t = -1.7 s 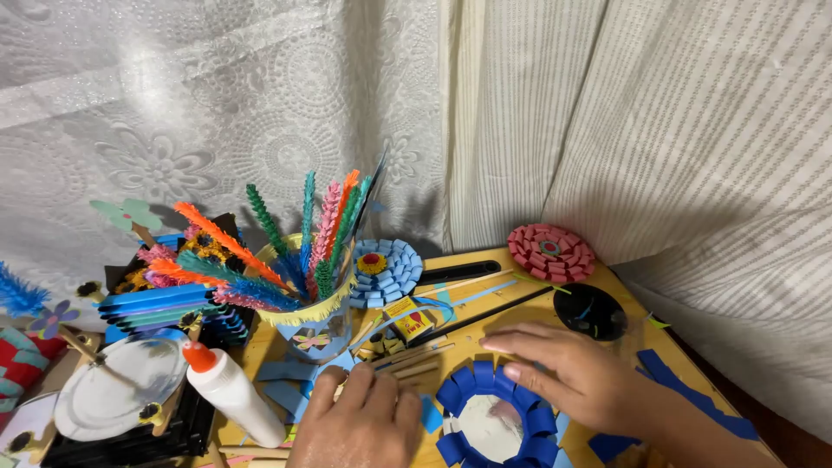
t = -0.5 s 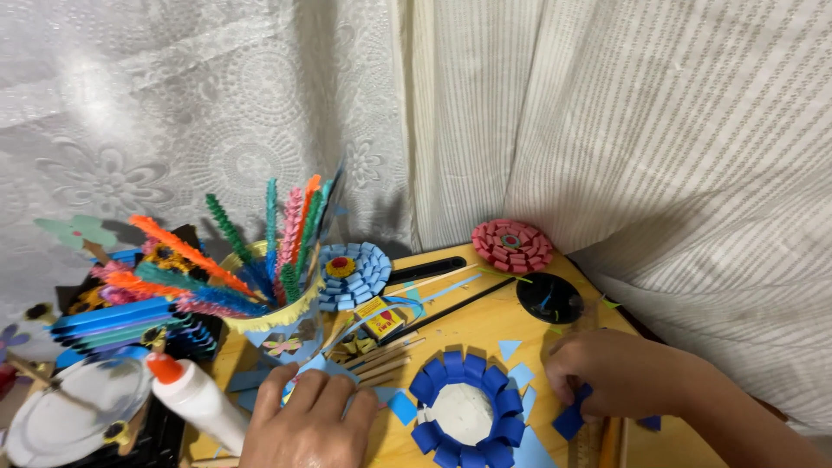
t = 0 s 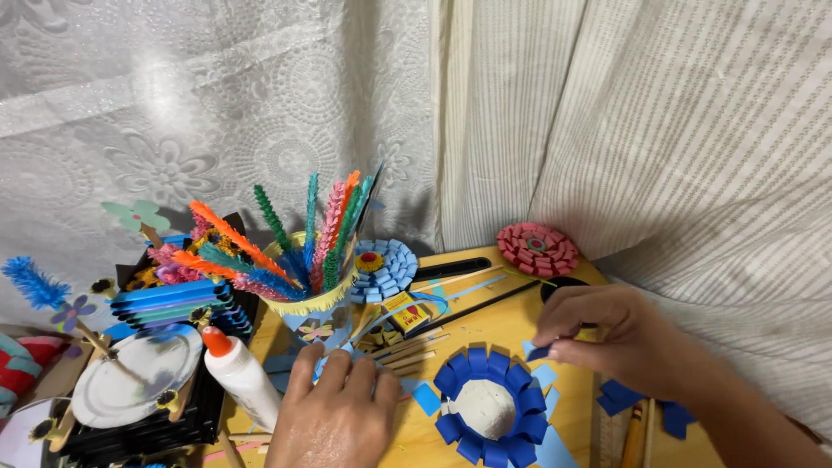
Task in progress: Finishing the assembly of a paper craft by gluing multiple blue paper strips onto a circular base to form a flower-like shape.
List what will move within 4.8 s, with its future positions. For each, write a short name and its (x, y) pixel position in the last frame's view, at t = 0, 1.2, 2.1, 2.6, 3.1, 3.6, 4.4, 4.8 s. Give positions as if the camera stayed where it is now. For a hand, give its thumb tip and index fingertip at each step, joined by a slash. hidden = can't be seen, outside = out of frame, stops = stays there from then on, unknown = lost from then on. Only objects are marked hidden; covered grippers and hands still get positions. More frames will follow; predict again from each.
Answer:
white glue bottle with orange cap: (242, 381) (230, 373) (511, 368) (424, 292) (413, 290) (414, 290) (418, 294) (421, 295)
dark blue paper strip: (539, 351) (538, 317) (514, 315) (514, 367) (500, 385) stops
left hand: (410, 386)/(376, 397) (284, 408)/(277, 385) (489, 377)/(489, 332) (469, 327)/(418, 255) (453, 315)/(432, 279) (454, 314)/(437, 282) (460, 320)/(432, 265) (462, 322)/(434, 267)
right hand: (546, 352)/(537, 350) (533, 324)/(536, 317) (520, 346)/(511, 331) (509, 372)/(496, 351) (505, 398)/(489, 382) (504, 397)/(488, 379) stops

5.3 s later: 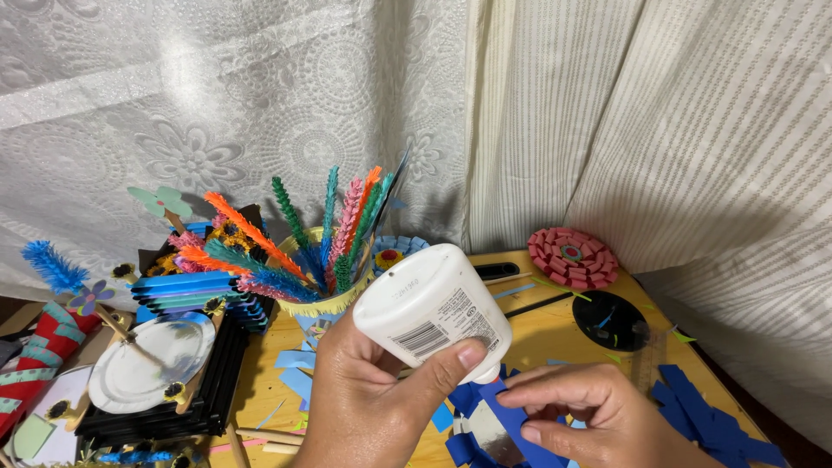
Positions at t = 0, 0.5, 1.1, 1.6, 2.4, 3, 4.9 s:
white glue bottle with orange cap: (433, 313) (435, 314) (438, 315) (443, 328) (354, 375) (349, 396) (349, 396)
dark blue paper strip: (515, 420) (515, 419) (519, 417) (532, 409) (525, 395) (514, 410) (482, 438)
left hand: (477, 347)/(456, 286) (478, 349)/(457, 288) (482, 351)/(460, 283) (471, 368)/(451, 303) (323, 398)/(383, 387) (416, 438)/(417, 407) unknown
right hand: (524, 432)/(502, 402) (523, 432)/(499, 402) (526, 426)/(502, 395) (535, 413)/(521, 384) (539, 385)/(518, 369) (532, 404)/(509, 381) (500, 450)/(488, 425)

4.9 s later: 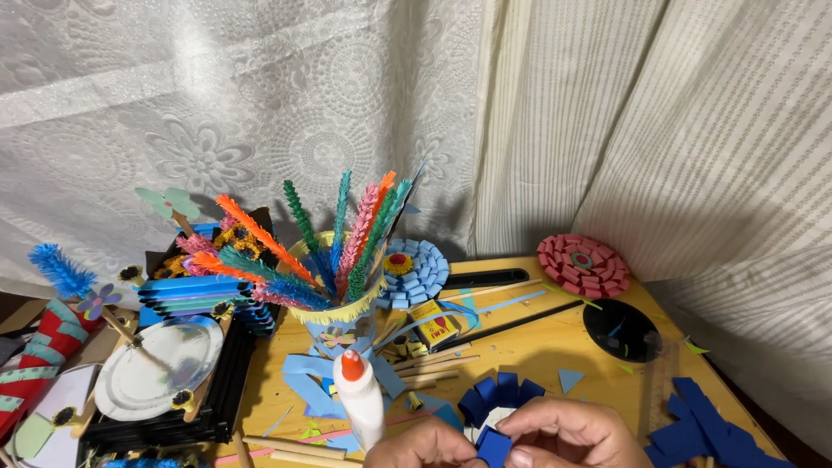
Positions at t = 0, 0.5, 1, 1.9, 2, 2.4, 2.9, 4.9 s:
dark blue paper strip: (494, 446) (493, 449) (487, 455) (491, 457) (491, 457) outside outside (506, 465)
right hand: (513, 459)/(500, 433) (511, 464)/(501, 438) (511, 460)/(510, 444) (501, 459)/(502, 449) (503, 460)/(504, 449) (518, 447)/(513, 449) outside (520, 458)/outside

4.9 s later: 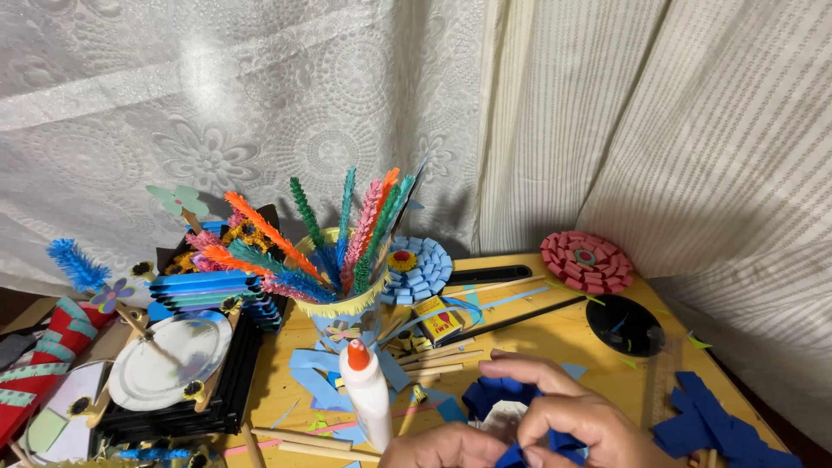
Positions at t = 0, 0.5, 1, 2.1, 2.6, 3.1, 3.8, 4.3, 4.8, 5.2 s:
dark blue paper strip: (511, 456) (506, 456) (502, 454) (501, 463) (516, 458) (507, 457) (504, 455) (495, 449) (499, 455) (510, 448)
right hand: (525, 449)/(537, 461) (520, 457)/(527, 464) (517, 446)/(531, 463) (511, 457)/(504, 464) (526, 441)/(531, 449) (517, 436)/(520, 449) (518, 432)/(520, 442) (527, 433)/(506, 424) (513, 444)/(517, 452) (522, 438)/(524, 445)

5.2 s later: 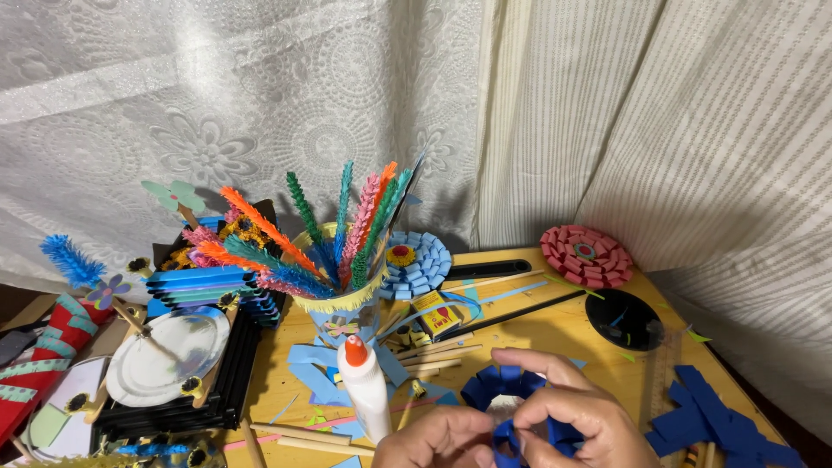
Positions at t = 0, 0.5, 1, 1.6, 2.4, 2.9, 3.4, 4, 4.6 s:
dark blue paper strip: (506, 443) (508, 449) (493, 454) (494, 450) (498, 452) (500, 460) (497, 453) (492, 455) (491, 446)
left hand: (492, 446)/(500, 426) (501, 455)/(499, 418) (496, 444)/outside (493, 455)/(481, 462) outside (497, 448)/outside (500, 460)/outside (478, 462)/(492, 449) (496, 456)/(486, 432)
right hand: (517, 433)/(520, 439) (510, 444)/(520, 458) (509, 439)/(516, 453) (517, 447)/(499, 439) (512, 452)/(506, 441) (507, 444)/outside (521, 423)/(502, 439) (506, 434)/(506, 440) (505, 433)/(501, 433)

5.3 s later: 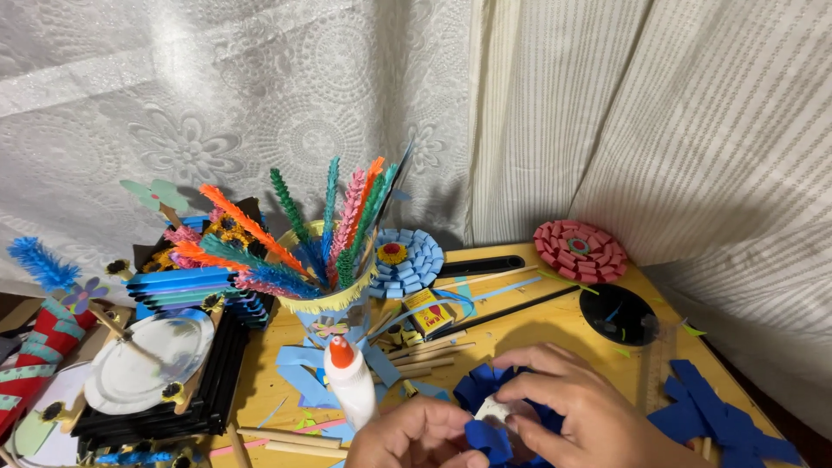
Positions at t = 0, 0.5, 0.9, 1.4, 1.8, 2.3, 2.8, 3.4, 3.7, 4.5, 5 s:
dark blue paper strip: (489, 439) (489, 445) (492, 450) (493, 452) (487, 446) (488, 440) (475, 430) (476, 447) (475, 424) (499, 397) (485, 411)
dark blue paper flower on circular base: (507, 416) (505, 418) (517, 428) (518, 430) (517, 428) (522, 433) (521, 433) (523, 441) (518, 444) (525, 451) (514, 455)
left hand: (489, 463)/(477, 428) (499, 463)/(482, 442) (478, 439)/(486, 456) (487, 446)/(491, 452) (478, 443)/(488, 436) (488, 449)/(482, 429) (468, 449)/(469, 423) (482, 447)/(461, 444) (466, 449)/(472, 413) (496, 416)/(494, 397) (470, 423)/(473, 402)
right hand: (514, 423)/(498, 403) (510, 454)/(501, 438) (522, 449)/(519, 454) (511, 456)/(520, 457) (507, 447)/(512, 453) (519, 448)/(493, 420) (526, 420)/(494, 393) outside/(507, 439) outside/(523, 438) (513, 418)/(517, 413) outside/(505, 447)

